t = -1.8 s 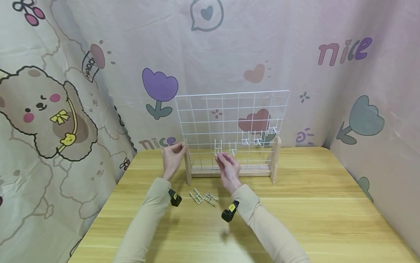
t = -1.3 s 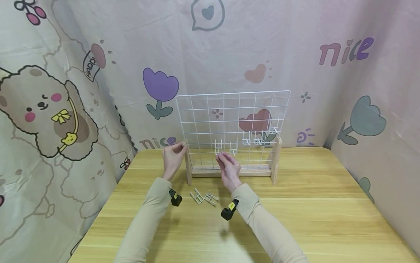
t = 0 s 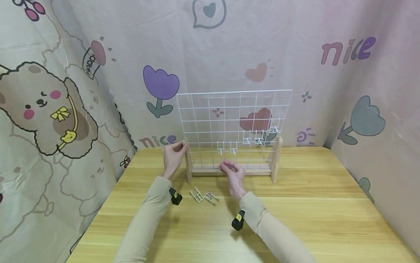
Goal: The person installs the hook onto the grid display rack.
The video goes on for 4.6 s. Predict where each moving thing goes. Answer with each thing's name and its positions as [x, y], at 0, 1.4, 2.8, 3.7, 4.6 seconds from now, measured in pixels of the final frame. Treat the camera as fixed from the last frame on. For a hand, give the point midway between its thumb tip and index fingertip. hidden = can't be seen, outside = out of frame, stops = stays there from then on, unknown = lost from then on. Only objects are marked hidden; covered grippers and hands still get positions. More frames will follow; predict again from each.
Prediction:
white wire hook: [211, 198] [211, 198] [221, 198] stops
right hand: [218, 164] [214, 198] [223, 195] [214, 194] [219, 199]

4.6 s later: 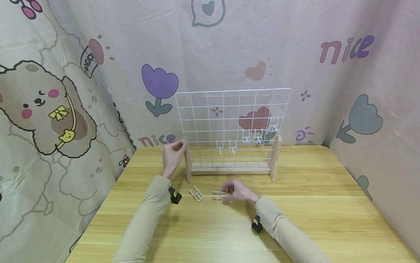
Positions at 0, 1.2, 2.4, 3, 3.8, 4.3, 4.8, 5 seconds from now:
white wire hook: [220, 195] [220, 197] [218, 177] [218, 170] [210, 158] [205, 151] [204, 148] [205, 147]
right hand: [218, 198] [221, 200] [218, 184] [217, 177] [206, 165] [201, 157] [200, 153] [201, 152]

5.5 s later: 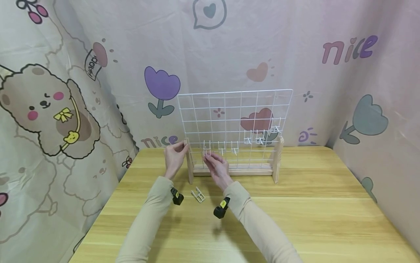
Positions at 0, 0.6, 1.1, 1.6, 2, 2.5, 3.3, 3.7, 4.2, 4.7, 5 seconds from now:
white wire hook: [198, 195] [198, 195] [198, 195] [198, 195] [198, 195] [198, 195] [198, 195] [198, 195] [198, 196] [206, 193] [214, 192]
right hand: [203, 155] [203, 156] [205, 152] [205, 156] [205, 163] [209, 175] [206, 188] [199, 191] [192, 191] [200, 190] [208, 189]

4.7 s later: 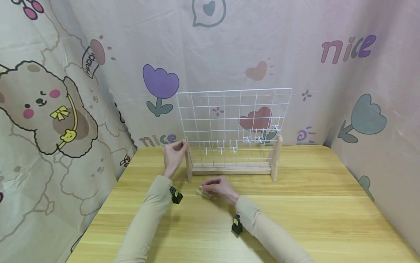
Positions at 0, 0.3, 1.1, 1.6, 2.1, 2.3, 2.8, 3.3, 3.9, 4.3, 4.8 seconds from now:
white wire hook: [205, 192] [213, 191] stops
right hand: [199, 189] [207, 188] [214, 194] stops

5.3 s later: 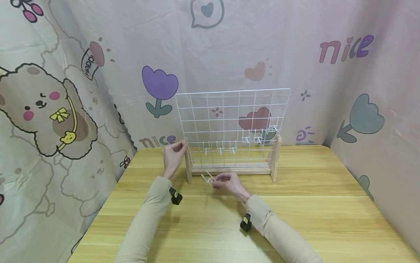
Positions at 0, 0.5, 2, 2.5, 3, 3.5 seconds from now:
white wire hook: [209, 178] [204, 166] [192, 146] stops
right hand: [209, 184] [202, 172] [188, 151] stops

